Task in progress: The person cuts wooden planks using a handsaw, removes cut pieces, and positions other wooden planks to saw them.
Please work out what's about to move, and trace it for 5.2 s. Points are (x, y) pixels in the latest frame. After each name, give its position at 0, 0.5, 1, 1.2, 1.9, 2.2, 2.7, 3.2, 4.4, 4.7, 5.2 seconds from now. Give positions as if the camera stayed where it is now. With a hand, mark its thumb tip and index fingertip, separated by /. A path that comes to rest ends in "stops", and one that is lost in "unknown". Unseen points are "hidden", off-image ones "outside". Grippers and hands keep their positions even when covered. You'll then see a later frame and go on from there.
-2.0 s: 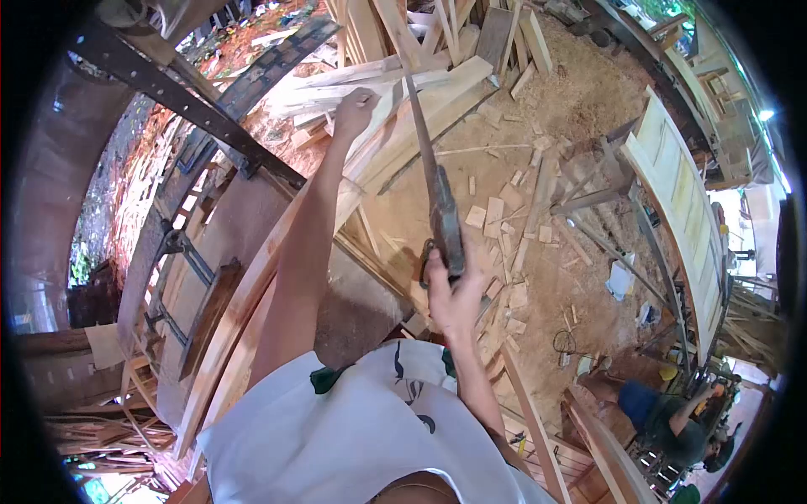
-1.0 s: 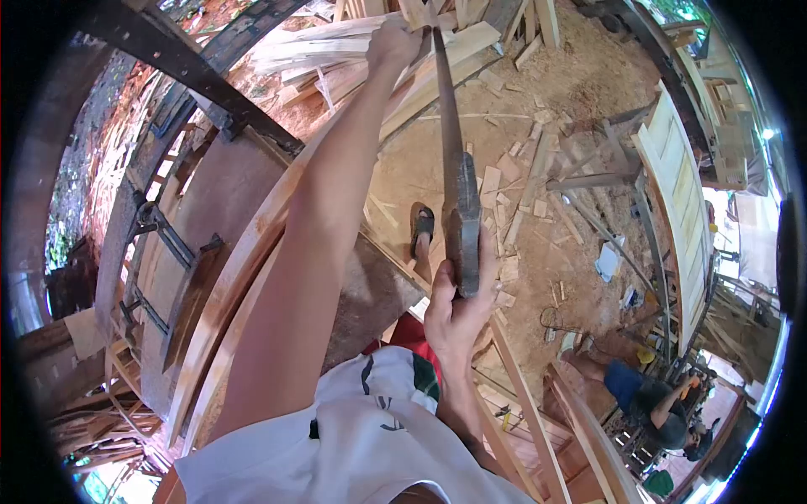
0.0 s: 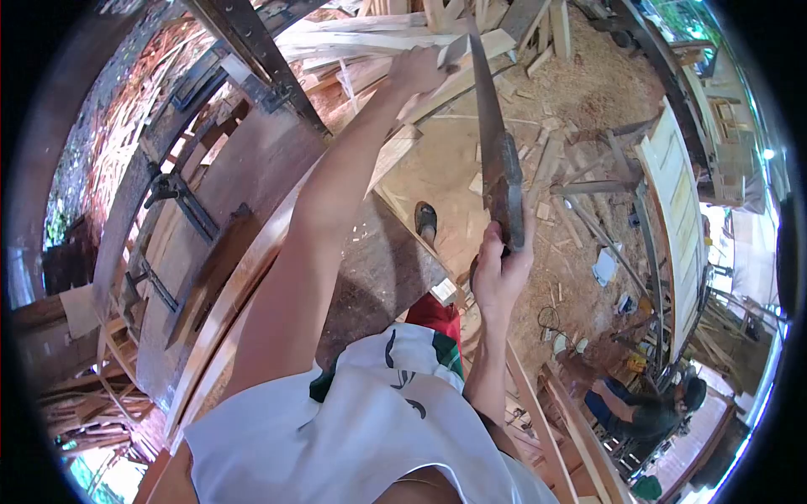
handsaw with dark handle: (494, 145) (476, 169) (483, 163) (480, 157) (477, 164) (473, 164) (473, 149) (477, 166) (463, 133) (468, 70) (469, 168)
left hand: (453, 62)/(438, 51) (436, 86)/(421, 72) (448, 51)/(438, 53) (439, 51)/(435, 55) (452, 47)/(436, 55) (448, 45)/(431, 53) (454, 48)/(436, 56) (445, 50)/(435, 49) (442, 48)/(433, 49) (439, 76)/(426, 58) (421, 143)/(388, 99)
right hand: (496, 226)/(519, 196) (474, 265)/(504, 230) (477, 254)/(505, 217) (471, 257)/(497, 220) (471, 248)/(499, 215) (459, 247)/(498, 211) (467, 230)/(503, 195) (468, 251)/(505, 220) (463, 200)/(489, 170) (473, 127)/(492, 108) (459, 246)/(490, 215)

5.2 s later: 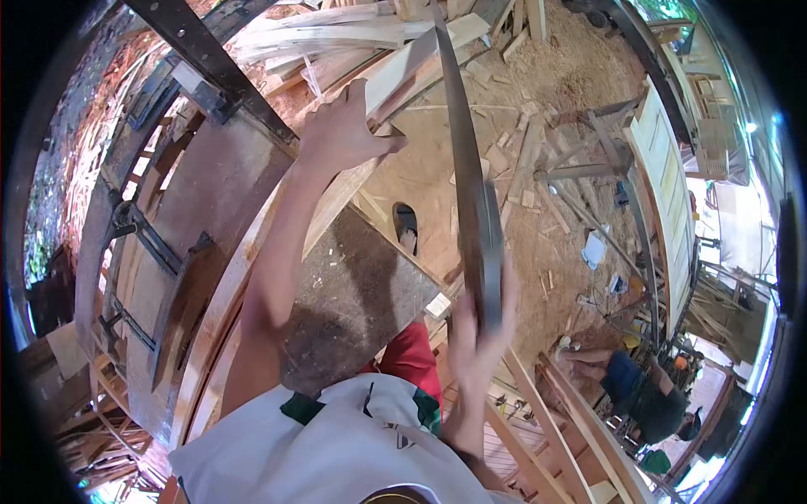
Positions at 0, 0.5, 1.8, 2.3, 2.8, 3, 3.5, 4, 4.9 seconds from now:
handsaw with dark handle: (469, 179) (452, 57) (465, 157) (458, 80) (451, 40) (460, 185) (454, 58) (448, 55) (452, 216)
left hand: (401, 146)/(357, 93) (383, 116)/(349, 97) (379, 109)/(350, 101) (378, 110)/(349, 98) (378, 110)/(350, 98) (378, 108)/(349, 95) (375, 109)/(348, 97) (377, 111)/(348, 100) (379, 158)/(351, 112)
right hand: (463, 282)/(499, 238) (455, 131)/(484, 95) (461, 248)/(490, 214) (455, 152)/(480, 125) (447, 117)/(475, 88) (452, 299)/(487, 262) (453, 133)/(477, 102) (450, 122)/(473, 95) (437, 323)/(473, 287)

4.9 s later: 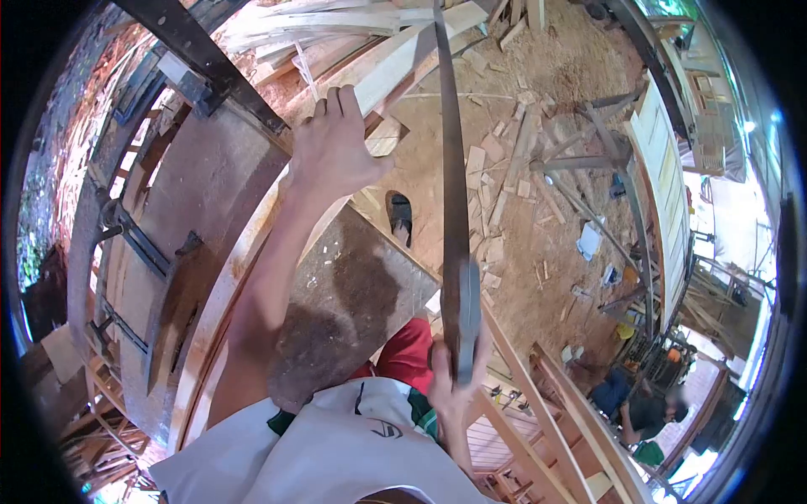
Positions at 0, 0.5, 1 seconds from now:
handsaw with dark handle: (456, 214) (452, 221) (456, 122)
right hand: (440, 328)/(478, 290) (435, 345)/(473, 311) (450, 228)/(476, 193)

